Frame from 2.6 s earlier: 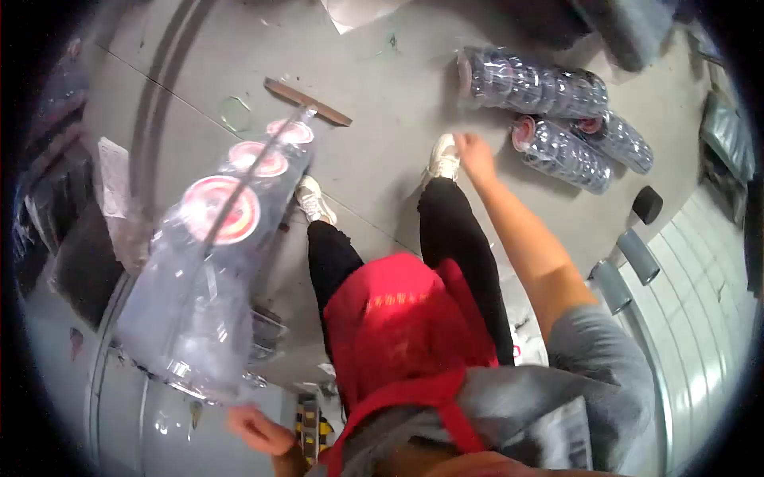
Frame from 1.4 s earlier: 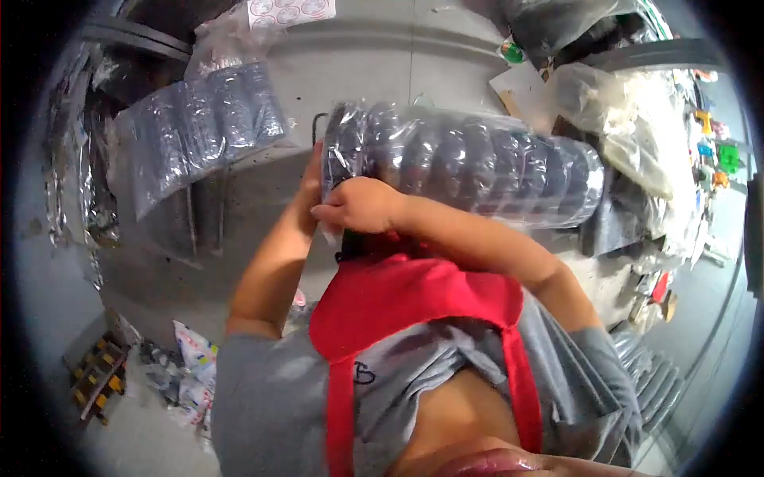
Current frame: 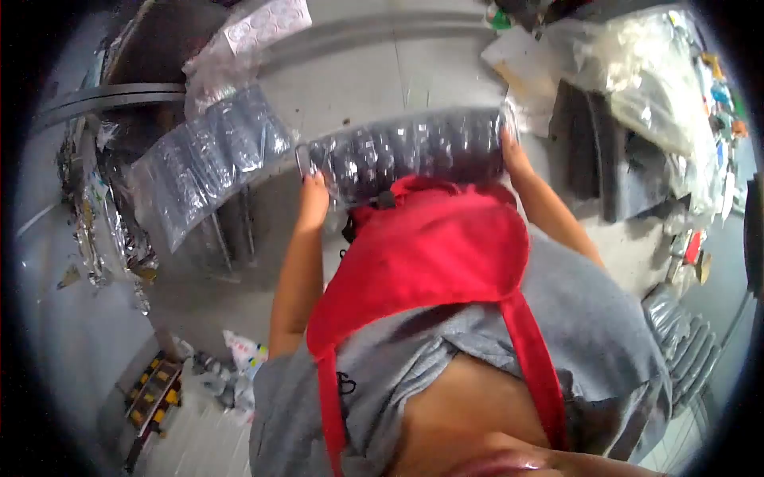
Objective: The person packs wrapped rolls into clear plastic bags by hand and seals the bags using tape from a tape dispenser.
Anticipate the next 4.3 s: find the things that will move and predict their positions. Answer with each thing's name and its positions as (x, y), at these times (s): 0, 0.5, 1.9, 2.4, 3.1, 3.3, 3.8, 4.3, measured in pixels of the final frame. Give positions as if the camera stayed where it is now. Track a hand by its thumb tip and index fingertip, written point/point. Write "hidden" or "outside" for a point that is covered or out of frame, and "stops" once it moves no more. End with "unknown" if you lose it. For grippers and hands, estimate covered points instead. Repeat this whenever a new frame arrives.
plastic-wrapped dark roll: (406, 153) (407, 150) (418, 173) (416, 174) (385, 199) (411, 177) (447, 245) (283, 297)
clear plastic bag of four rolls: (403, 165) (407, 158) (419, 185) (426, 181) (405, 188) (422, 170) (441, 220) (312, 243)
left hand: (317, 171)/(314, 175) (350, 187)/(336, 172) (519, 153)/(519, 135) (315, 170)/(330, 171) (270, 186)/(269, 186) (309, 174)/(294, 171) (340, 302)/(336, 297) (199, 337)/(196, 337)
right hand: (502, 129)/(501, 130) (477, 162)/(474, 113) (550, 149)/(549, 155) (516, 210)/(522, 205) (478, 216)/(473, 197) (504, 243)/(502, 228) (561, 259)/(560, 248) (374, 271)/(363, 266)

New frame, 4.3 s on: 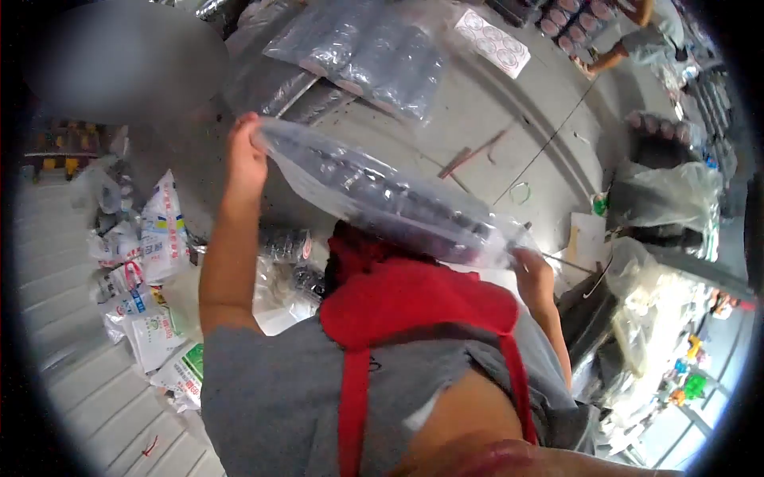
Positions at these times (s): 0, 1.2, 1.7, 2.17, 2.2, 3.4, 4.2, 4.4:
clear plastic bag of four rolls: (388, 193) (345, 85) stops
large clear plastic bag: hidden (334, 376) (334, 376) (334, 376) (334, 376) (402, 282) (431, 210) (442, 211)
left hand: (255, 122)/(251, 118) (331, 307)/(334, 305) (315, 328)/(309, 334) (341, 351)/(338, 350) (346, 358)/(342, 356) (443, 359)/(448, 340) (377, 259)/(390, 250) (382, 204)/(393, 198)
right hand: (515, 263)/(514, 252) (357, 258)/(354, 258) (393, 308)/(394, 303) (385, 312)/(391, 310) (383, 313)/(389, 311) (423, 298)/(415, 278) (451, 369)/(441, 348) (461, 346)/(462, 335)

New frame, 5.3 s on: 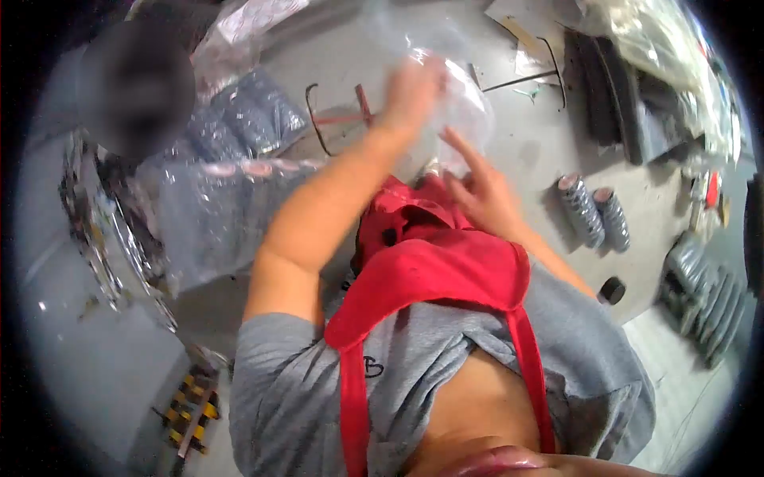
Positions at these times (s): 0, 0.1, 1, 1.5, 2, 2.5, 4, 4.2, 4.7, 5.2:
large clear plastic bag: (436, 78) (390, 58) (284, 40) (312, 77) (329, 84) (417, 58) (454, 121) (463, 135) (485, 186) (466, 163)
red metal bag-holder stand: (340, 119) (340, 119) (392, 147) (433, 179) (442, 194) stops
left hand: (442, 65)/(443, 82) outside/(335, 6) (227, 39)/(234, 27) (293, 53)/(289, 56) (281, 12)/(284, 30) outside (419, 113)/(422, 103) (437, 130)/(444, 122) (409, 202)/(442, 220) (395, 205)/(403, 201)
right hand: (448, 181)/(453, 140) (412, 160)/(412, 128) (405, 193)/(397, 156) (434, 211)/(433, 190) (364, 174)/(371, 173) (500, 104)/(504, 101) (535, 152)/(523, 139) (544, 170)/(534, 157) (525, 283)/(511, 256) (478, 262)/(472, 245)

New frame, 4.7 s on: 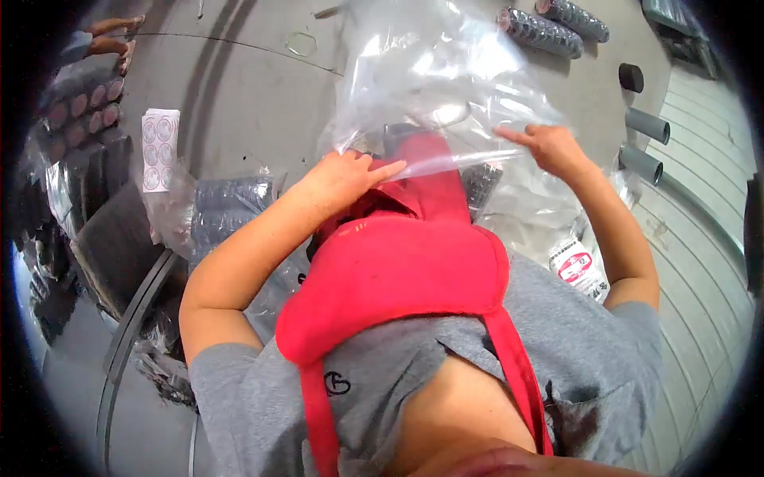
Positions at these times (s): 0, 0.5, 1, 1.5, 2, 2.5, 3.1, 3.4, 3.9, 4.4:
large clear plastic bag: (436, 89) (412, 85) (395, 48) outside outside (379, 40) (398, 40) (426, 40) (410, 26) (422, 37)
red metal bag-holder stand: (412, 128) (412, 128) (412, 128) (412, 128) (412, 128) (412, 128) (426, 157) (400, 139) (401, 134) (441, 165)
dark metal bag-holder stand: (328, 12) (328, 12) (328, 12) (328, 12) (328, 12) outside outside outside outside outside
left hand: (361, 178)/(402, 163) (374, 179)/(379, 169) (346, 37)/(326, 20) outside outside outside (418, 130)/(417, 127) (390, 115)/(394, 110) (412, 115)/(405, 114) (409, 100)/(406, 102)
right hand: (538, 144)/(500, 131) (488, 157)/(469, 148) (463, 40)/outside outside outside outside (461, 124)/(460, 122) (441, 119)/(443, 121) outside outside

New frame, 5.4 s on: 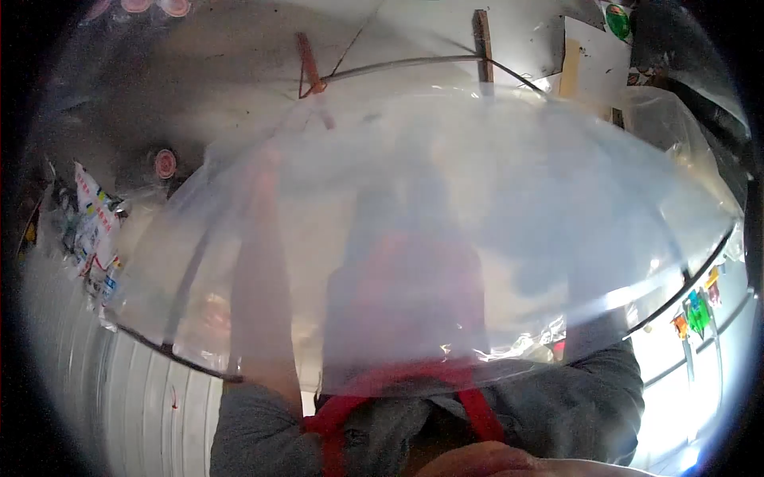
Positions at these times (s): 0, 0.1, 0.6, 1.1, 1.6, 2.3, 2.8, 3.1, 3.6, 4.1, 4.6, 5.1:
large clear plastic bag: (412, 233) (408, 218) (403, 218) (397, 233) (360, 21) (360, 21) (360, 21) (360, 21) (360, 21) (360, 21) (360, 21) hidden
plastic-wrapped dark roll: (435, 268) (435, 268) (435, 268) (435, 268) (435, 268) (439, 311) (573, 371) (593, 280) (564, 307) (547, 258) (640, 195) (541, 194)
red metal bag-holder stand: (221, 209) (205, 225) (217, 223) (244, 160) (279, 121) stops
dark metal bag-holder stand: (621, 179) (628, 162) (599, 188) (612, 203) (576, 166) stops
left hand: (272, 151)/(275, 141) (267, 165)/(271, 154) (265, 138)/(271, 128) (286, 115)/(288, 108) (347, 268)/(346, 247) (477, 381)/(487, 357) outside outside unknown
right hand: (578, 146)/(581, 132) (584, 127)/(585, 114) (563, 160)/(568, 146) (566, 195)/(571, 181) (440, 292)/(441, 287) (472, 401)/(475, 400) unknown

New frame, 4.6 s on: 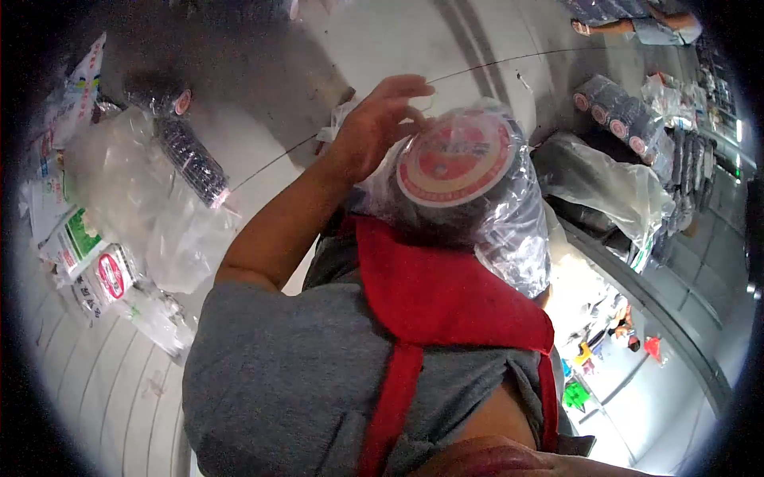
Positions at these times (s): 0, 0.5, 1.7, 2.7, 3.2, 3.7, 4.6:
large clear plastic bag: (344, 122) hidden (385, 196) (382, 207) (380, 210) (388, 210) (405, 139)
plastic-wrapped dark roll: (472, 191) (438, 194) (370, 188) (361, 176) (358, 176) (365, 171) (355, 104)
left hand: (404, 102)/(420, 81) (367, 117)/(374, 105) (324, 153)/(322, 139) (339, 141)/(327, 132) (346, 134)/(333, 125) (361, 141)/(347, 134) (320, 282)/(314, 283)
right hand: (559, 273)/(544, 264) (553, 282)/(544, 268) (444, 189)/(442, 189) (427, 180)/(432, 183) (417, 175)/(424, 169) (414, 173)/(417, 170) (359, 322)/(355, 331)

